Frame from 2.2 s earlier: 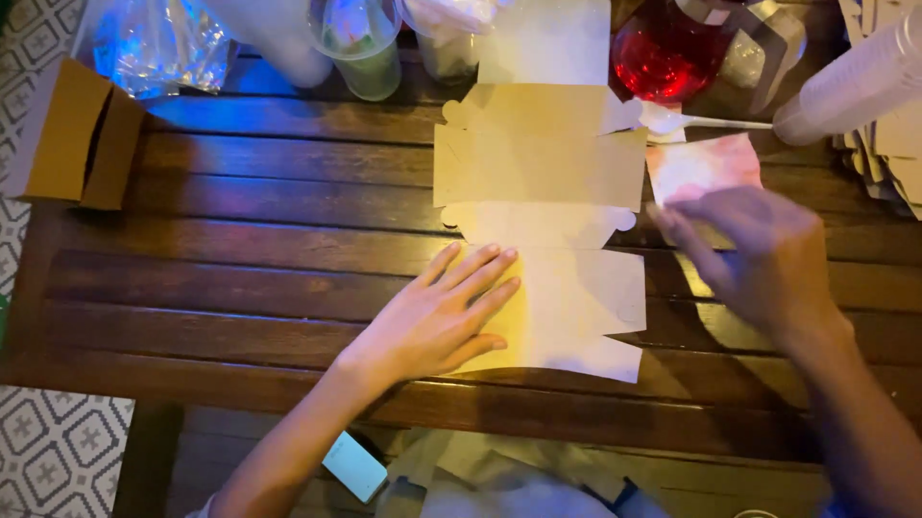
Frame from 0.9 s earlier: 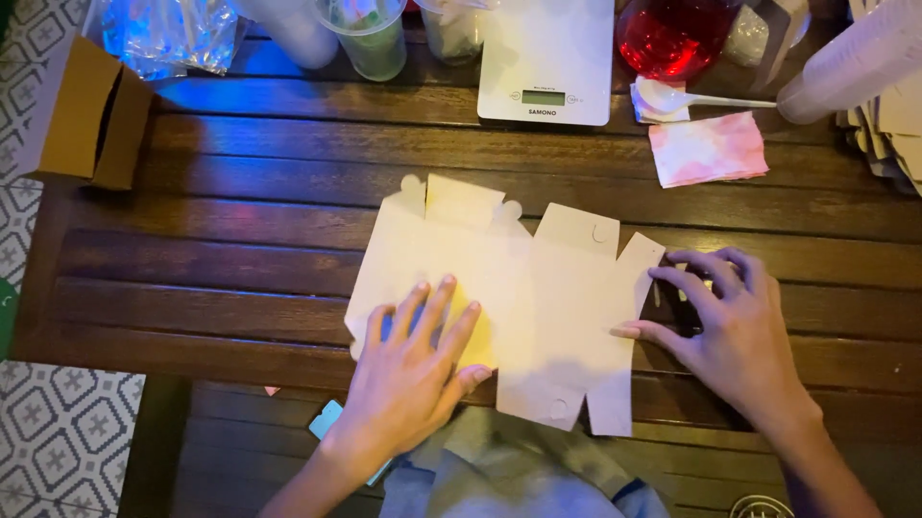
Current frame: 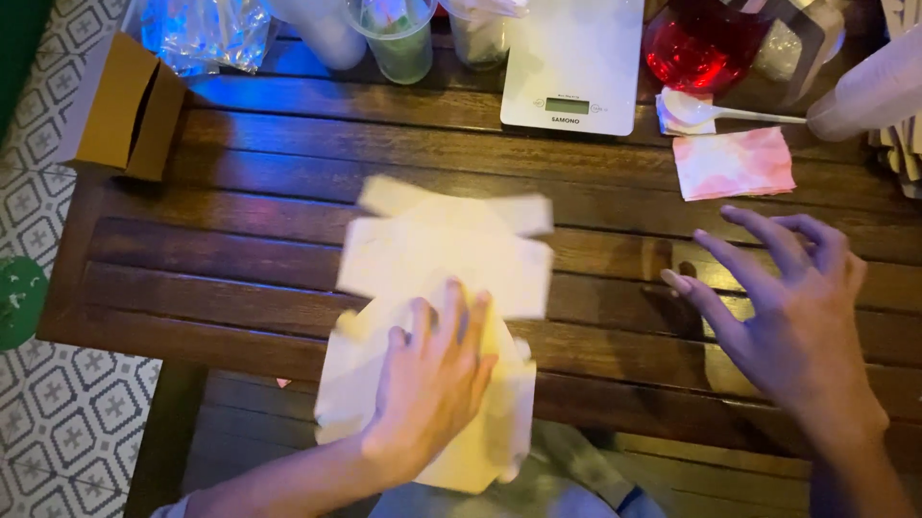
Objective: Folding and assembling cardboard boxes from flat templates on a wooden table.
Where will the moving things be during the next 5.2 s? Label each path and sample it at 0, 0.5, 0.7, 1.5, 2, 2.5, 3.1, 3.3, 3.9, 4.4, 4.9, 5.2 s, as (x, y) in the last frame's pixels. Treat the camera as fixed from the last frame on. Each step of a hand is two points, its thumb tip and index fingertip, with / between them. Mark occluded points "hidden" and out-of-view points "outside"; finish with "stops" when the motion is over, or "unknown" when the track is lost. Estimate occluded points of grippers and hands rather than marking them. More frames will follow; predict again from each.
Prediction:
die-cut cardboard box template: (435, 328) (453, 283) (457, 253) (462, 239) (467, 238) (464, 229) (479, 224) (482, 222) (486, 222) (485, 221) (486, 231) (485, 242)
left hand: (492, 359)/(482, 293) (502, 228)/(454, 258) (500, 194)/(458, 225) (520, 348)/(517, 319) (519, 337)/(513, 312) (526, 276)/(535, 269) (555, 247)/(566, 249) (559, 254)/(568, 244) (573, 260)/(576, 258) (578, 284)/(574, 254) (481, 326)/(490, 296) (472, 290)/(467, 263)
right hand: (681, 288)/(699, 237) (599, 374)/(604, 306) (581, 368)/(587, 284) (584, 312)/(577, 296) (578, 330)/(562, 307) (590, 297)/(578, 288) (596, 287)/(592, 270) (597, 292)/(625, 253) (597, 293)/(629, 270) (607, 280)/(613, 276) (591, 302)/(598, 288) (575, 328)/(581, 320)

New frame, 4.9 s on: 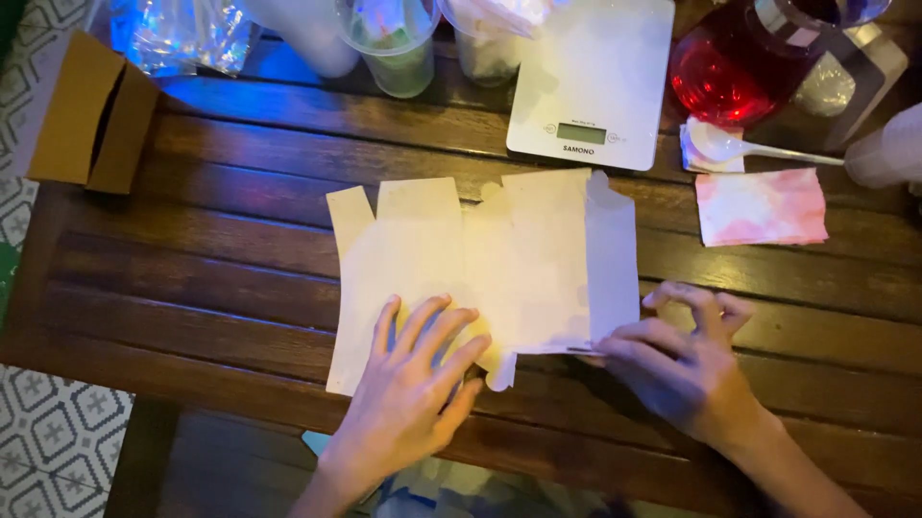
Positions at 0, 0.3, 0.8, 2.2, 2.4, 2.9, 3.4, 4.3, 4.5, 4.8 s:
die-cut cardboard box template: (484, 273) (482, 290) (484, 294) (531, 326) (552, 334) (558, 324) (567, 309) (595, 288) (594, 288) (579, 288)
left hand: (473, 380)/(485, 349) (465, 348)/(460, 315) (517, 328)/(449, 265) (490, 313)/(591, 390) (532, 360)/(581, 390) (521, 357)/(530, 316) (450, 422)/(461, 361) (425, 349)/(455, 325) (436, 363)/(448, 333) (471, 361)/(449, 352)
right hand: (595, 358)/(604, 345) (576, 389)/(584, 382) (679, 333)/(668, 319) (600, 414)/(600, 355) (608, 418)/(605, 323) (573, 380)/(617, 286) (586, 349)/(638, 268) (608, 334)/(654, 261) (611, 337)/(649, 263) (586, 366)/(616, 284)

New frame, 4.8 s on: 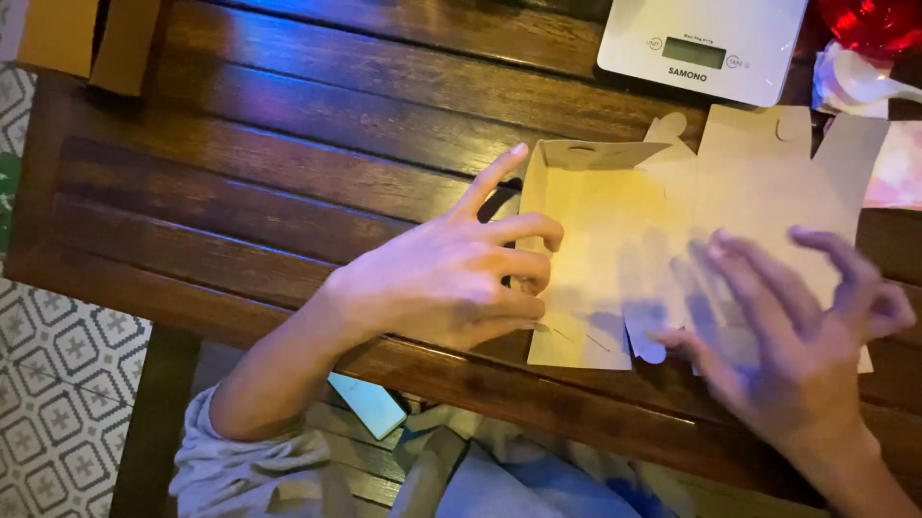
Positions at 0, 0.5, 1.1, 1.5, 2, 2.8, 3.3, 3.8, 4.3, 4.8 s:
die-cut cardboard box template: (694, 245) (695, 244) (713, 224) (723, 222) (718, 220) (729, 215) (731, 213) (736, 214) (721, 227) (704, 233)
left hand: (546, 320)/(519, 307) (558, 286)/(550, 286) (553, 263)/(555, 271) (598, 310)/(569, 291) (576, 294)/(551, 290) (584, 292)/(587, 261) (596, 285)/(575, 272) (603, 292)/(602, 262) (586, 311)/(593, 316) (588, 361)/(547, 327)
right hand: (661, 333)/(720, 243) (545, 355)/(572, 333) (634, 326)/(628, 313) (637, 312)/(632, 297) (634, 307)/(628, 297) (636, 305)/(631, 298) (630, 314)/(616, 298) (622, 318)/(616, 291) (609, 334)/(609, 324) (787, 240)/(786, 228)

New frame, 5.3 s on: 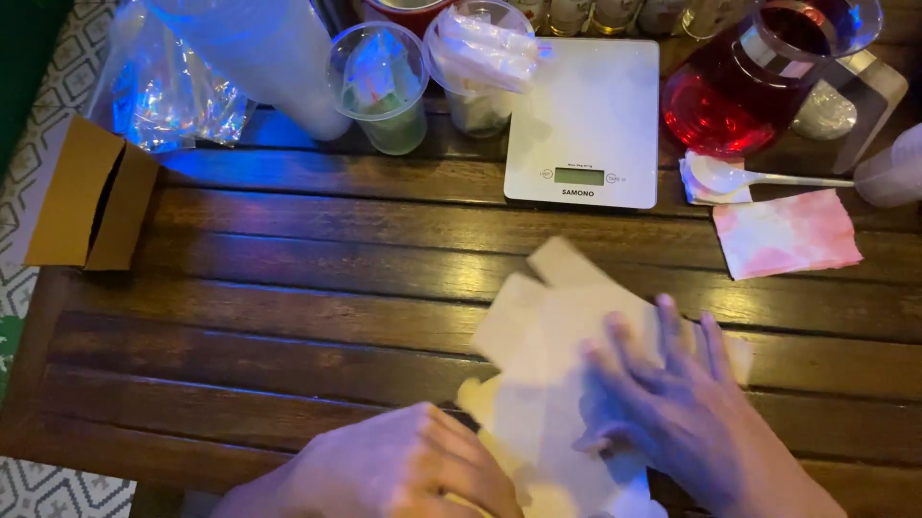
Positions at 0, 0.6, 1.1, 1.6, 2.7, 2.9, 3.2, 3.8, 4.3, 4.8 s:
die-cut cardboard box template: (583, 396) (538, 398) (477, 370) (481, 322) (494, 299) (492, 314) (508, 339) (524, 335) (531, 328) (525, 325)
left hand: outside (501, 411)/(511, 378) (466, 372)/(417, 383) (467, 325)/(408, 325) (453, 358)/(481, 357) (478, 374)/(480, 363) (495, 449)/(534, 407) (576, 426)/(583, 419) (471, 443)/(453, 425) (551, 401)/(596, 405)
right hand: (595, 454)/(594, 352) (608, 381)/(608, 345) (640, 404)/(640, 346) (596, 426)/(594, 360) (581, 394)/(586, 393) (594, 405)/(601, 405) (625, 403)/(617, 384) (629, 412)/(624, 403) (655, 397)/(643, 388) (651, 391)/(649, 393)

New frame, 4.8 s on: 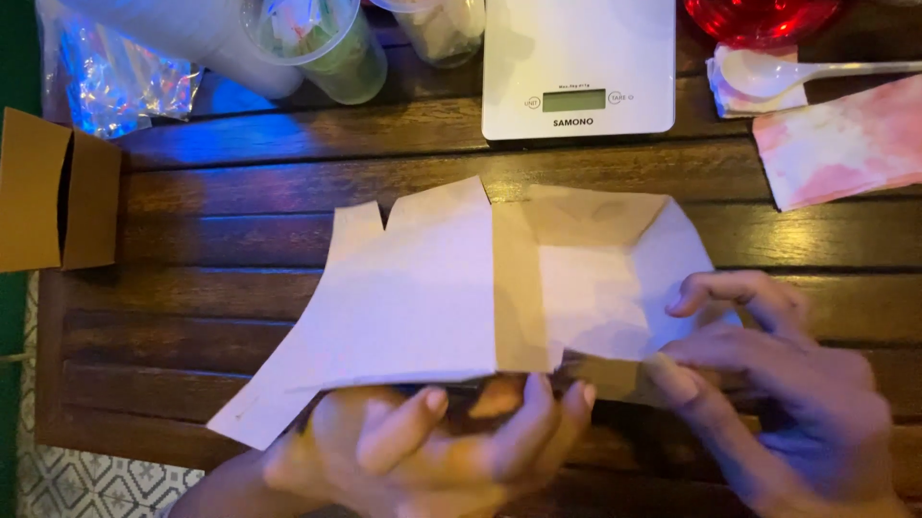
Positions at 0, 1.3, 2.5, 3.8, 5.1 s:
die-cut cardboard box template: (497, 299) (535, 314) (544, 314) (526, 291) (516, 295)
left hand: (523, 393)/(578, 395) (560, 462)/(625, 428) (498, 446)/(587, 433) (588, 441)/(531, 379) (546, 427)/(511, 442)
right hand: (655, 369)/(656, 368) (679, 400)/(660, 387) (683, 404)/(668, 395) (670, 390)/(666, 388) (635, 423)/(632, 409)

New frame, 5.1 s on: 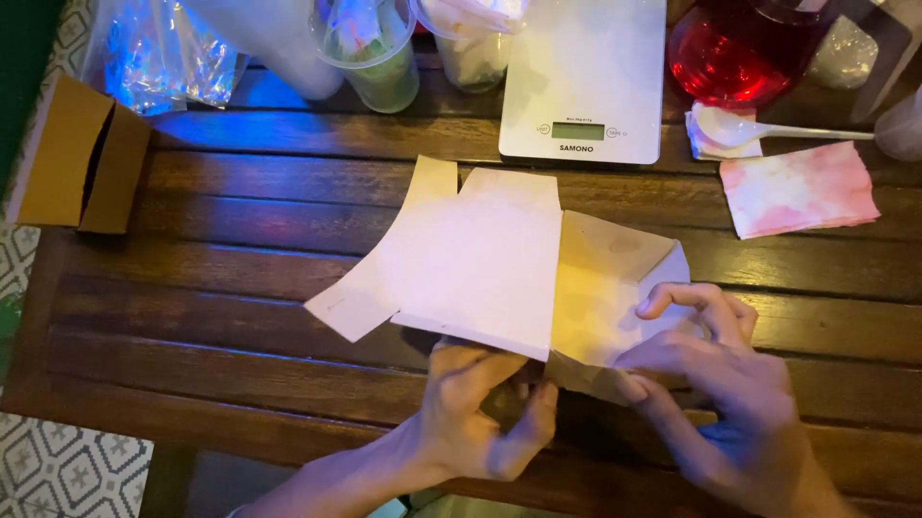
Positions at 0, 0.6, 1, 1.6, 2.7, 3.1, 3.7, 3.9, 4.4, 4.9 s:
die-cut cardboard box template: (530, 276) (538, 286) (539, 289) (544, 276) (549, 384) (630, 296) (617, 299) (630, 295) (635, 280) (646, 275)
left hand: (551, 386)/(517, 402) (553, 382)/(513, 394) (550, 379)/(506, 398) (546, 355)/(549, 313) (420, 394)/(473, 369) (549, 272)/(561, 240) (466, 228)/(513, 225) (483, 270)/(497, 227) (619, 419)/(616, 414) (589, 376)/(587, 390)
right hand: (625, 387)/(621, 380) (593, 411)/(595, 398) (591, 409)/(585, 393) (585, 456)/(574, 373) (718, 354)/(673, 272) (699, 361)/(708, 345) (669, 358)/(679, 332) (703, 361)/(710, 348) (753, 419)/(724, 423) (654, 442)/(679, 386)

